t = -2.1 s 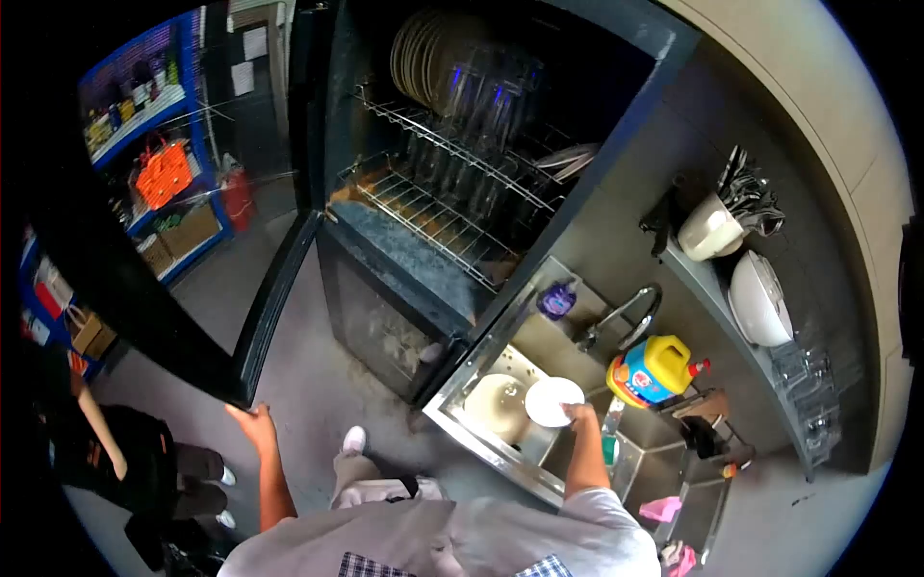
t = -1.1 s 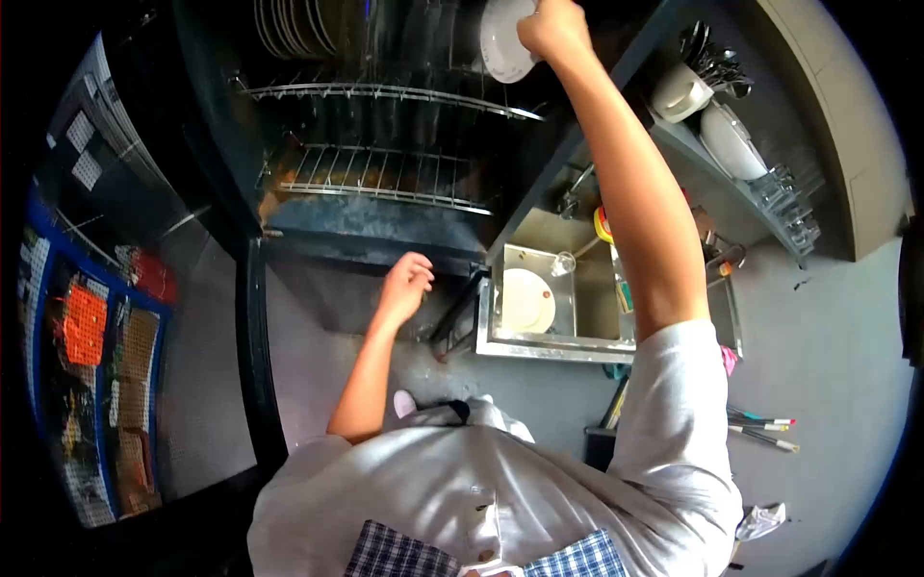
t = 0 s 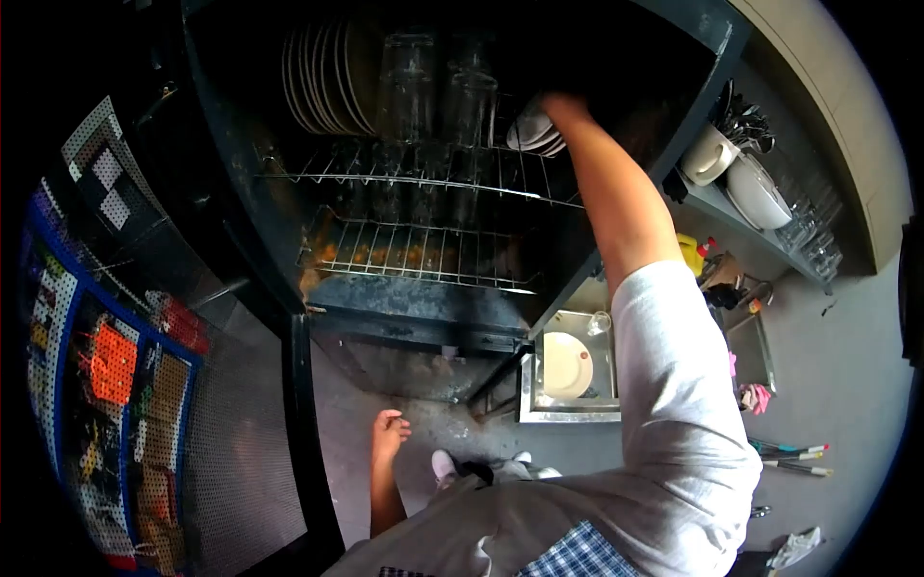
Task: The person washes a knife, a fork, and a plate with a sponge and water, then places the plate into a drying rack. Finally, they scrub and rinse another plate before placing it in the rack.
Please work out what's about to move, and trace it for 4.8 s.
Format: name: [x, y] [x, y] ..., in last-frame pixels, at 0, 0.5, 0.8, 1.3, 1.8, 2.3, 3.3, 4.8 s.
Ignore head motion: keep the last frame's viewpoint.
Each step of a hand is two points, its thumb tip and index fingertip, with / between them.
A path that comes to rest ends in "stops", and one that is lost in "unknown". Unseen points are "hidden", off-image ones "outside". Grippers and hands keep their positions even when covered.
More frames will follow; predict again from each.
small white plate: [530, 124] [533, 123] [548, 108] [541, 109] [548, 104] [534, 117] hidden hidden
black glass cabinet door: [180, 375] [180, 375] [180, 375] [180, 375] [180, 375] [180, 375] [180, 375] [383, 422]
left hand: [398, 419]/[399, 413] [450, 332]/[452, 328] [539, 154]/[536, 145] [559, 140]/[552, 135] [569, 135]/[561, 136] [569, 141]/[570, 142] [540, 153]/[532, 143] [472, 515]/[478, 493]
right hand: [537, 93]/[541, 94] [534, 87]/[540, 87] [544, 90]/[548, 89] [546, 97]/[550, 98] [550, 95]/[553, 97] [541, 98]/[545, 100] [531, 101]/[533, 99] [659, 373]/[656, 370]

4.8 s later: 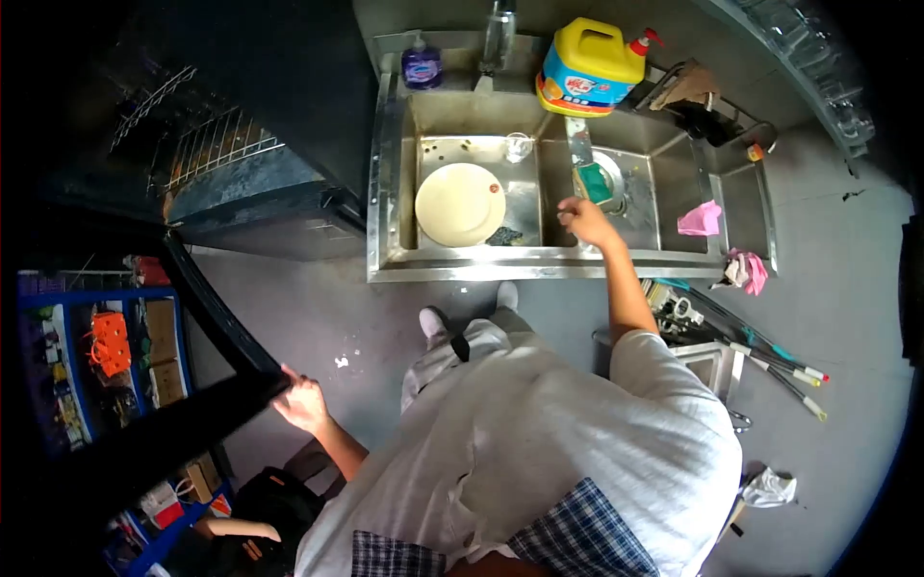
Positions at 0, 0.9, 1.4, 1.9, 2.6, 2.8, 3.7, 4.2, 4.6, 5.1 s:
black glass cabinet door: [115, 339] [237, 166] [263, 150] stops
large cream plate with red logo: [461, 205] [461, 203] [459, 207] [466, 203] [497, 157] [491, 160] [491, 170] [491, 160] stops
left hand: [275, 401]/[277, 378] [294, 211]/[323, 218] [389, 266]/[398, 268] [400, 262]/[406, 260] [458, 182]/[442, 188] [465, 186]/[462, 179] [467, 177]/[459, 170] stops
right hand: [560, 216]/[561, 211] [495, 197]/[502, 199] [493, 199]/[499, 198] [494, 199]/[495, 194] [540, 152]/[538, 148] [536, 153]/[532, 149] [487, 81]/[483, 78] [491, 80]/[489, 79] stops

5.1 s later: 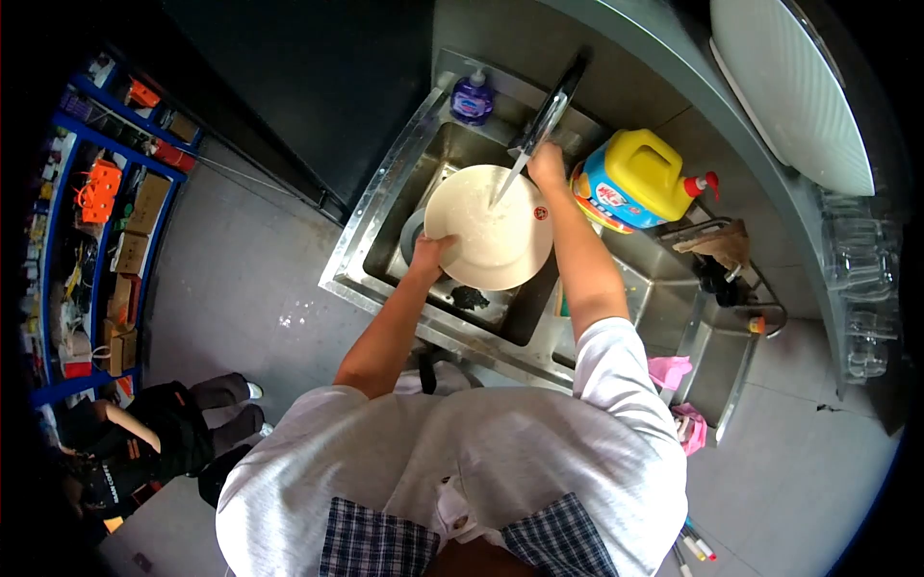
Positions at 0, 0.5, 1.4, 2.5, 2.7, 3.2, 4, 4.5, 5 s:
large cream plate with red logo: [488, 226] [490, 227] [486, 229] [440, 239] [449, 237] [477, 238] [487, 239] [498, 234] [500, 231]
green and yellow sponge: [563, 300] [563, 300] [563, 300] [572, 288] [573, 286] [475, 211] [498, 203] [465, 236] [466, 274]
left hand: [456, 239]/[454, 226] [451, 232]/[451, 223] [444, 230]/[447, 227] [407, 245]/[402, 235] [419, 246]/[413, 238] [434, 237]/[436, 232] [442, 231]/[452, 231] [443, 221]/[452, 216] [441, 220]/[455, 218]
right hand: [529, 149]/[528, 146] [478, 216]/[485, 191] [469, 254]/[471, 233] [559, 233]/[575, 217] [557, 292]/[582, 276] [461, 222]/[477, 196] [500, 221]/[504, 198] [469, 248]/[467, 220] [470, 292]/[468, 264]

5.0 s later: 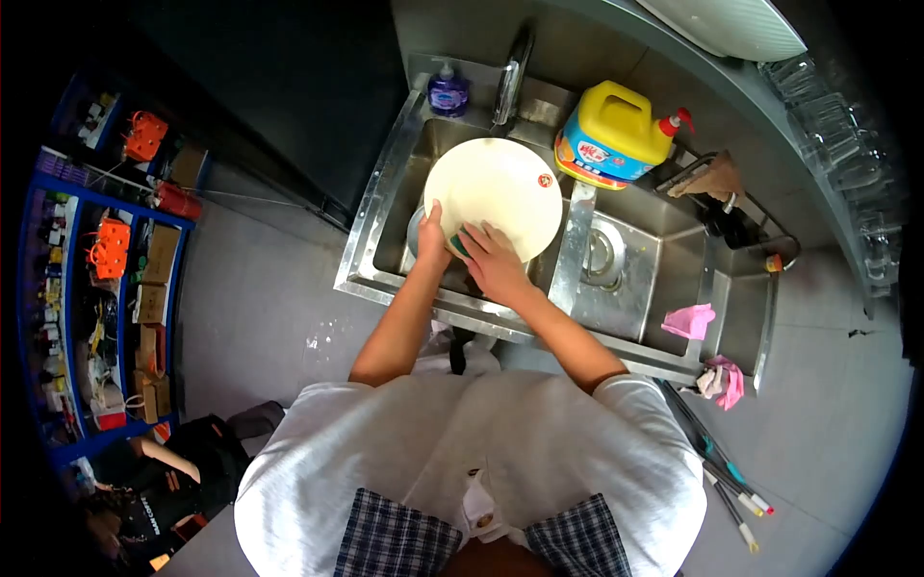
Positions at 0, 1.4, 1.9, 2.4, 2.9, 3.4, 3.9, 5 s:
large cream plate with red logo: [492, 202] [483, 213] [489, 215] [500, 221] [505, 219] [497, 209] [489, 217] [523, 221]
green and yellow sponge: [465, 244] [539, 214] [534, 198] [452, 191] [446, 198] [492, 201] [470, 201] [491, 247]
left hand: [435, 201]/[448, 199] [443, 217]/[443, 209] [454, 224]/[455, 216] [453, 220]/[455, 213] [431, 208]/[451, 208] [429, 201]/[454, 202] [433, 201]/[447, 203] [493, 255]/[488, 229]
right hand: [472, 260]/[464, 233] [536, 226]/[559, 214] [518, 194]/[555, 180] [441, 201]/[458, 155] [438, 207]/[451, 171] [487, 209]/[502, 178] [542, 203]/[555, 196] [555, 236]/[553, 223]

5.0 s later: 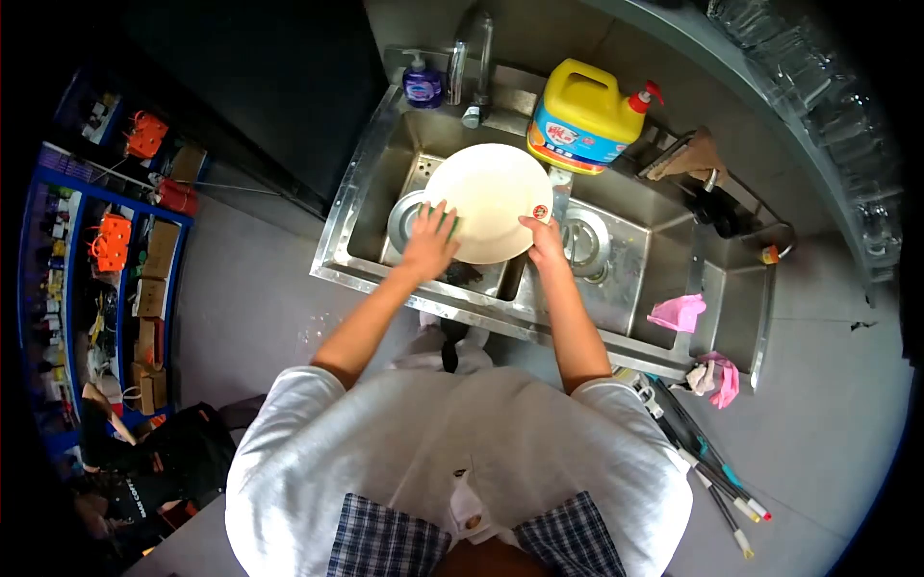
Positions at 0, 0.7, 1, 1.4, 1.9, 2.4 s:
large cream plate with red logo: [488, 203] [477, 189] [476, 189] [474, 173] [451, 198] [461, 209]
green and yellow sponge: [443, 224] [434, 194] [423, 213] [418, 221] [418, 221] [441, 172]
left hand: [456, 236]/[452, 211] [447, 212]/[450, 184] [449, 236]/[455, 208] [410, 183]/[399, 165] [424, 215]/[421, 200] [432, 226]/[433, 214]
right hand: [520, 217]/[520, 205] [510, 211]/[512, 199] [510, 207]/[511, 196] [507, 195]/[506, 184] [497, 206]/[513, 181] [469, 181]/[485, 155]

